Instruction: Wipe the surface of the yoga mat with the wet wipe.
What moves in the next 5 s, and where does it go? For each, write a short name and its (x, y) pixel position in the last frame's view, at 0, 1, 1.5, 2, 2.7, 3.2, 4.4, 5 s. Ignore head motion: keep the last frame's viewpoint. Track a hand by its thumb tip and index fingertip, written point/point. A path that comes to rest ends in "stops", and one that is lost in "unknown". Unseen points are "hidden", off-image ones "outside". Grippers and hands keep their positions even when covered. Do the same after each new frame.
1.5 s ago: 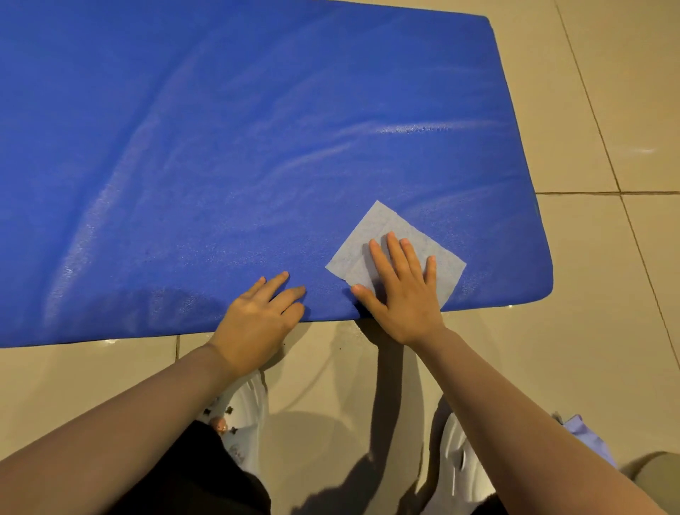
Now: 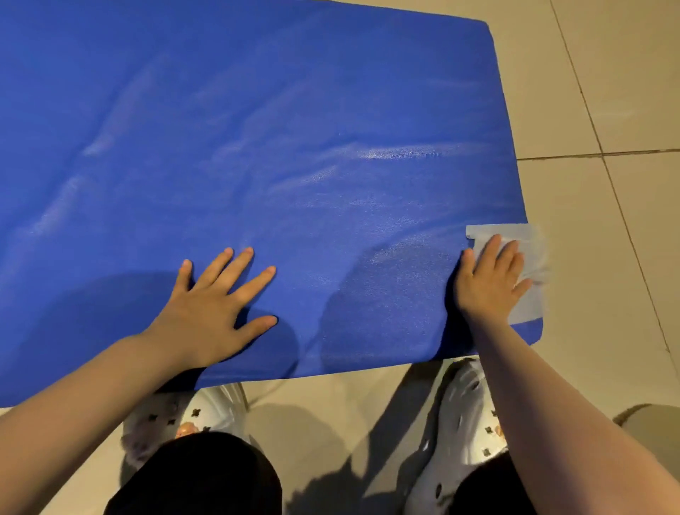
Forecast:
white wet wipe: (506, 272) (369, 299) (364, 307) (417, 296) (483, 274) (454, 301) (377, 257) (462, 205)
right hand: (470, 254)/(500, 240) (344, 308)/(354, 285) (415, 304)/(424, 303) (417, 272)/(416, 255) (484, 254)/(518, 249) (442, 287)/(475, 276) (343, 240)/(364, 212) (438, 181)/(461, 170)

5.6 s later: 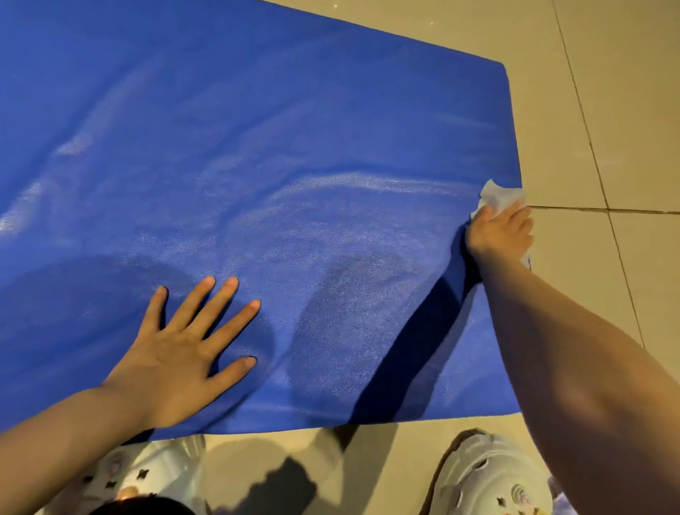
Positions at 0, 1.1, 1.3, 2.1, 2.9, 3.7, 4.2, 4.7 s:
white wet wipe: (501, 221) (315, 348) (407, 350) (482, 268) (472, 242) (398, 302) (389, 294) (393, 314)
left hand: (249, 350)/(247, 302) (251, 348)/(255, 292) (253, 349)/(259, 294) (252, 350)/(254, 300) stops
right hand: (488, 210)/(521, 207) (284, 351)/(309, 309) (392, 341)/(413, 320) (459, 257)/(496, 242) (447, 227)/(479, 207) (438, 301)/(439, 298) (398, 325)/(396, 355) (356, 308)/(366, 272)

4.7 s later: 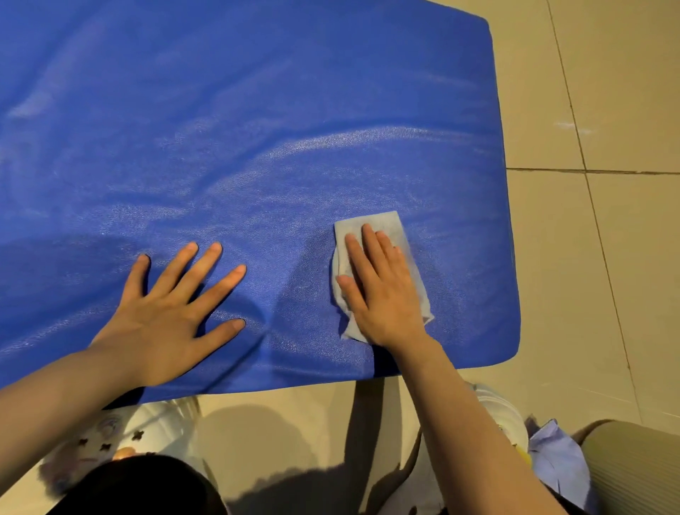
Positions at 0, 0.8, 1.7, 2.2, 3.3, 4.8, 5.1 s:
white wet wipe: (379, 277) (435, 262) (466, 244) (404, 280) (419, 274) (424, 312) (497, 354)
right hand: (342, 272)/(351, 238) (409, 252)/(428, 221) (442, 249)/(448, 219) (376, 293)/(401, 253) (390, 273)/(397, 241) (389, 318)/(411, 300) (484, 336)/(513, 344)

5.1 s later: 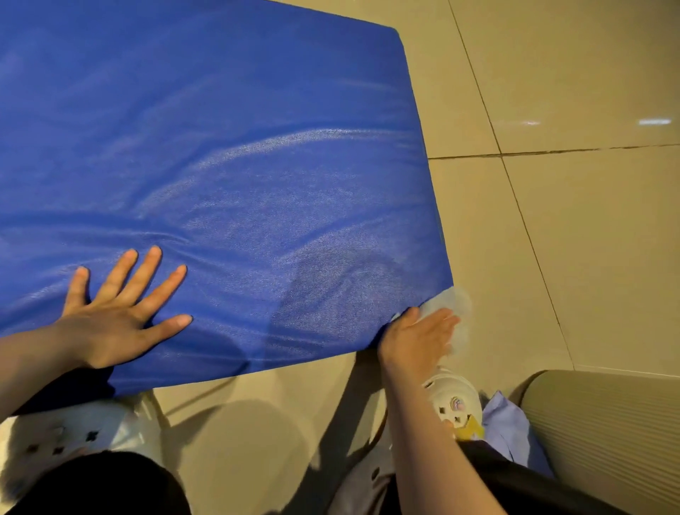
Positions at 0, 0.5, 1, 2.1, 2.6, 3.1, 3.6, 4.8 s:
white wet wipe: (438, 324) (353, 277) (282, 247) (405, 114) (347, 65) (273, 41) (395, 44) (358, 90)
left hand: (190, 315)/(178, 265) (191, 316)/(186, 265) (198, 263)/(183, 242) (218, 167)/(194, 147) (219, 155)/(196, 143) (216, 168)/(194, 141) (216, 167)/(195, 137) (219, 171)/(196, 149)
right hand: (423, 309)/(452, 314) (335, 283)/(344, 253) (254, 256)/(255, 237) (381, 88)/(402, 78) (308, 64)/(318, 46) (241, 37)/(241, 12) (379, 32)/(397, 26) (331, 81)/(332, 68)

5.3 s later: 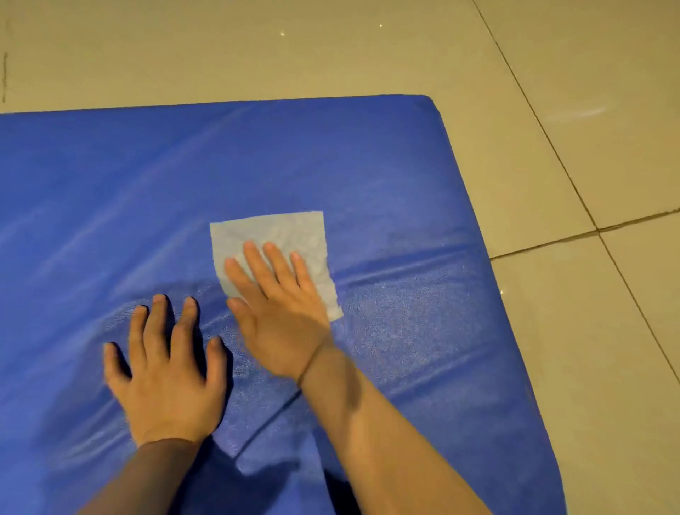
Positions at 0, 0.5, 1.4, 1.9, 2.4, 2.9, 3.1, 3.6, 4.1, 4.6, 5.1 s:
white wet wipe: (275, 270) (422, 293) (303, 431) (467, 479) (544, 487) outside outside (262, 514) outside outside outside
left hand: (211, 339)/(187, 307) (165, 449)/(151, 398) (129, 507)/(119, 446) (125, 508)/(117, 445) (127, 511)/(118, 447) (129, 507)/(121, 447) (130, 505)/(120, 448) outside/(309, 458) outside/(279, 471) outside outside/(342, 494)
right hand: (233, 302)/(234, 270) (364, 299)/(384, 266) (244, 492)/(257, 427) (400, 510)/(422, 448) (501, 508)/(527, 464) outside (339, 507)/(349, 448) (389, 456)/(412, 406) (392, 456)/(415, 406) (397, 457)/(415, 406) (401, 457)/(416, 407)

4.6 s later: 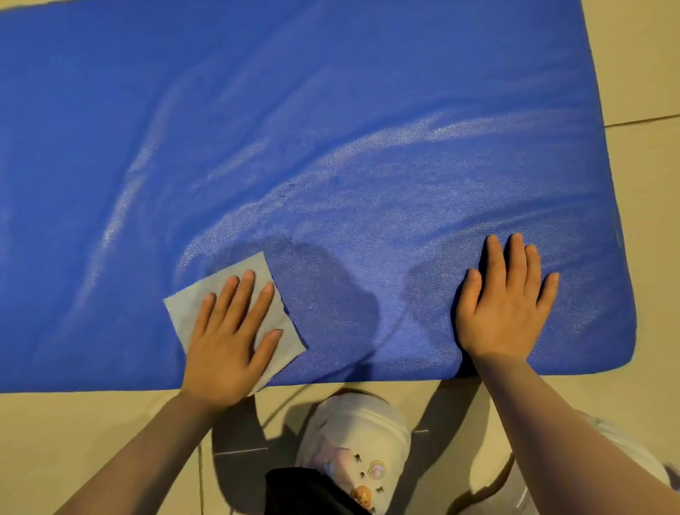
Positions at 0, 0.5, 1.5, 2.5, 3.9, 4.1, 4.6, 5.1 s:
white wet wipe: (235, 325) (386, 311) (254, 185) (322, 243) (379, 316) (439, 313) (344, 236) (450, 287)
left hand: (277, 327)/(267, 283) (410, 338)/(427, 298) (284, 165)/(263, 135) (356, 243)/(341, 206) (422, 345)/(425, 291) (474, 357)/(480, 296) (388, 237)/(372, 193) (476, 316)/(492, 272)
right hand: (481, 269)/(501, 239) (484, 271)/(502, 240) (480, 271)/(500, 243) (480, 271)/(499, 241) (552, 281)/(564, 255) (587, 278)/(583, 256) (580, 278)/(586, 256) (596, 271)/(593, 248)

